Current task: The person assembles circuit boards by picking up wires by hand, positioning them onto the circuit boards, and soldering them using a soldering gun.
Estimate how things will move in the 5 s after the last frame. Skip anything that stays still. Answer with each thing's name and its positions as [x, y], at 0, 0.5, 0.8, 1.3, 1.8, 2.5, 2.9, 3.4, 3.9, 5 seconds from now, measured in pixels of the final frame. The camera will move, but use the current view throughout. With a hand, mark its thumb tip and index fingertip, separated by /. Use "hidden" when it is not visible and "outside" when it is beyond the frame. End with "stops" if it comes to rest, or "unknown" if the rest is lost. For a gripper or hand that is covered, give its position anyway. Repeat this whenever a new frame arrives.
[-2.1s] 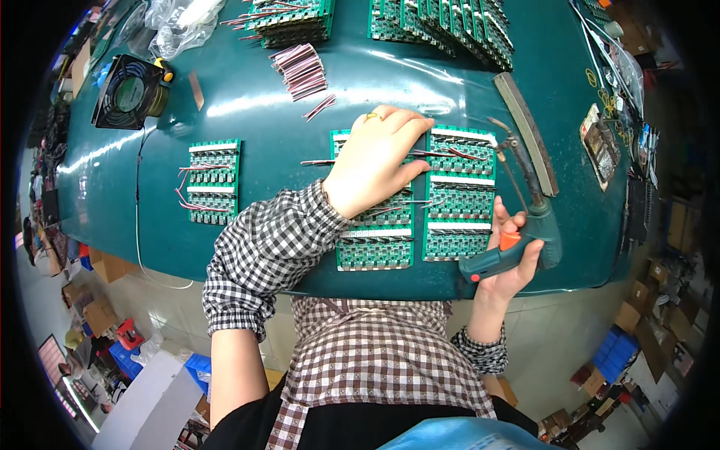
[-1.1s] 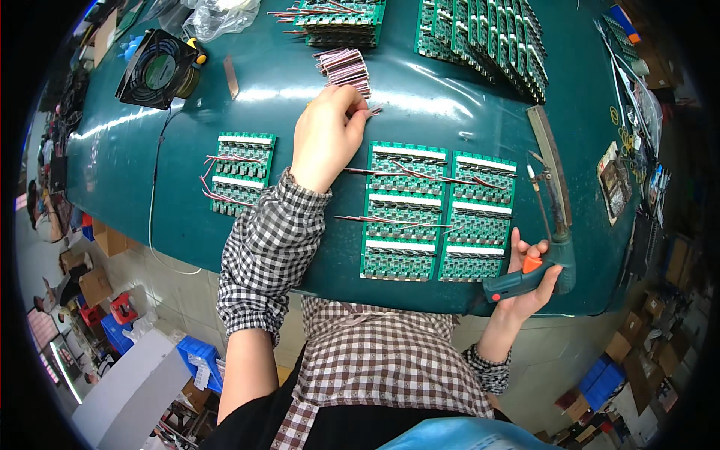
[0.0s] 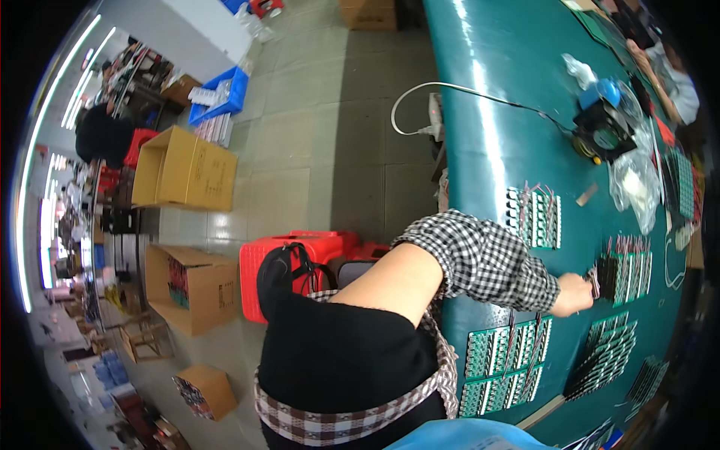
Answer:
green soldering gun: outside outside outside outside outside outside [535, 430] [534, 428] [534, 427] [521, 442]
red, white and black wire: hidden hidden hidden [564, 305] [563, 303] [566, 326] [530, 395] [528, 394] [528, 395] [511, 406]
left hand: [569, 312]/[574, 305] [573, 317]/[576, 312] [571, 306]/[573, 304] [565, 303]/[567, 298] [563, 300]/[565, 295] [560, 334]/[563, 329] [522, 393]/[529, 390] [522, 393]/[525, 389] [523, 392]/[525, 390] [537, 383]/[533, 381]
right hand: [603, 379]/[600, 362] [611, 392]/[608, 377] outside outside outside/[490, 449] outside/[496, 443] [528, 402]/[541, 406] [528, 401]/[539, 405] [528, 400]/[539, 406] [515, 412]/[525, 418]

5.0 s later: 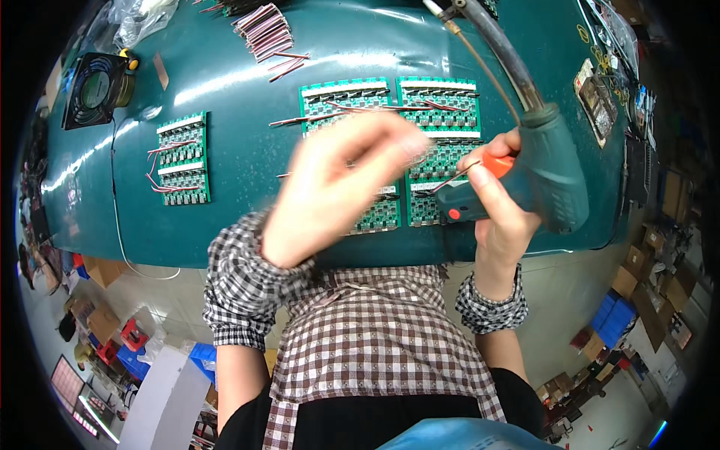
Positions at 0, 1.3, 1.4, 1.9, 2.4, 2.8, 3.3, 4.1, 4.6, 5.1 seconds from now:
green soldering gun: [550, 157] [570, 219] [569, 226] [560, 242] [544, 251] [538, 253] [535, 257] stops
red, white and black wire: [454, 178] hidden hidden [418, 164] [417, 164] [417, 162] [416, 162] hidden hidden hidden
left hand: [401, 137]/[403, 134] [415, 163]/[417, 158] stops
right hand: [471, 167]/[497, 138] [567, 243]/[538, 207] [565, 248]/[539, 211] [549, 263]/[534, 229] [525, 273]/[520, 245] [512, 277]/[512, 251] [504, 281]/[518, 242] stops

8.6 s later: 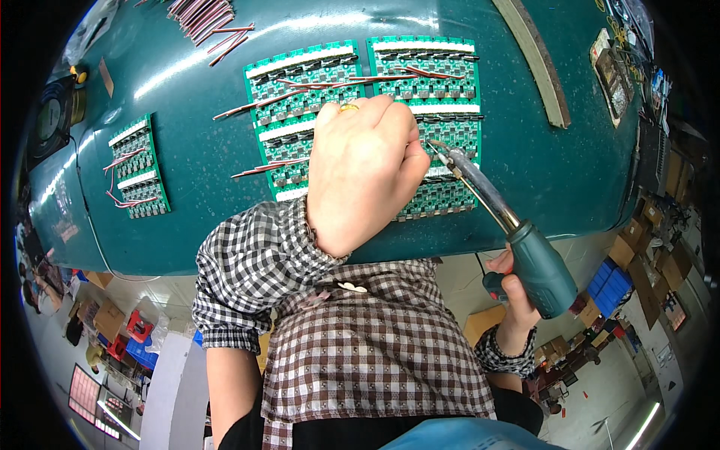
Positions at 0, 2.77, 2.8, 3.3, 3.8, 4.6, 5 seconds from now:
green soldering gun: [537, 260] [575, 251] [575, 246] [504, 151] [571, 168] stops
red, white and black wire: hidden hidden hidden hidden [386, 150] [370, 154] [370, 154]
left hand: [403, 141]/[403, 141] [414, 138]/[414, 138] [413, 140]/[412, 140] [379, 154]/[374, 153] [374, 156]/[385, 144] [228, 56]/[220, 47] [225, 46]/[219, 45]
right hand: [506, 280]/[513, 238] [547, 269]/[534, 228] [554, 261]/[534, 220] [501, 168]/[471, 149] [580, 190]/[547, 160] stops

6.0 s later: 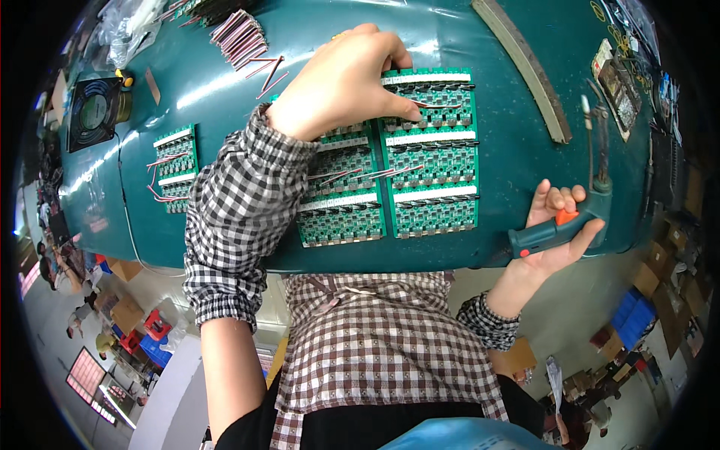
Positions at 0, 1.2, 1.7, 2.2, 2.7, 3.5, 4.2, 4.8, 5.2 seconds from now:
green soldering gun: [597, 207] [593, 191] [593, 194] [565, 207] [555, 198] [565, 212] [576, 234] [578, 262] [569, 268]
green circuit board panel: [432, 152] [353, 64] [429, 113] [437, 159] [424, 147] stops
red, white and black wire: [273, 85] [273, 85] [273, 85] [273, 85] [282, 80] [408, 162] hidden hidden [429, 159]
left hand: [408, 106]/[401, 56] [209, 44]/[215, 5] [351, 57]/[332, 25] [413, 98]/[411, 74] [280, 75]/[275, 67] [384, 164]/[392, 153] [394, 190]/[412, 168] [416, 162]/[414, 156] [419, 164]/[411, 157]
right hand: [602, 226]/[578, 195] [597, 207]/[575, 183] [598, 212]/[576, 185] [574, 223]/[544, 195] [563, 221]/[531, 192] [567, 236]/[539, 200] [574, 263]/[550, 220] [566, 292]/[548, 246] [549, 290]/[538, 257]

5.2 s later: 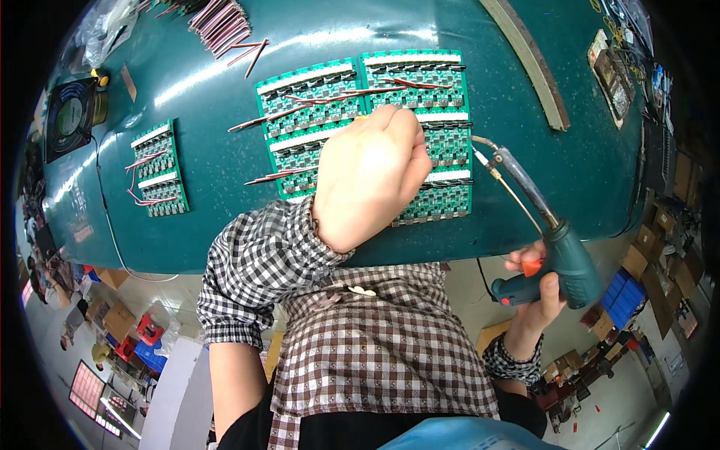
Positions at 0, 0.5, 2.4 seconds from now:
green soldering gun: [569, 255] [549, 258] [542, 263]
right hand: [550, 278]/[537, 245] [525, 280]/[522, 240] [500, 281]/[515, 250]

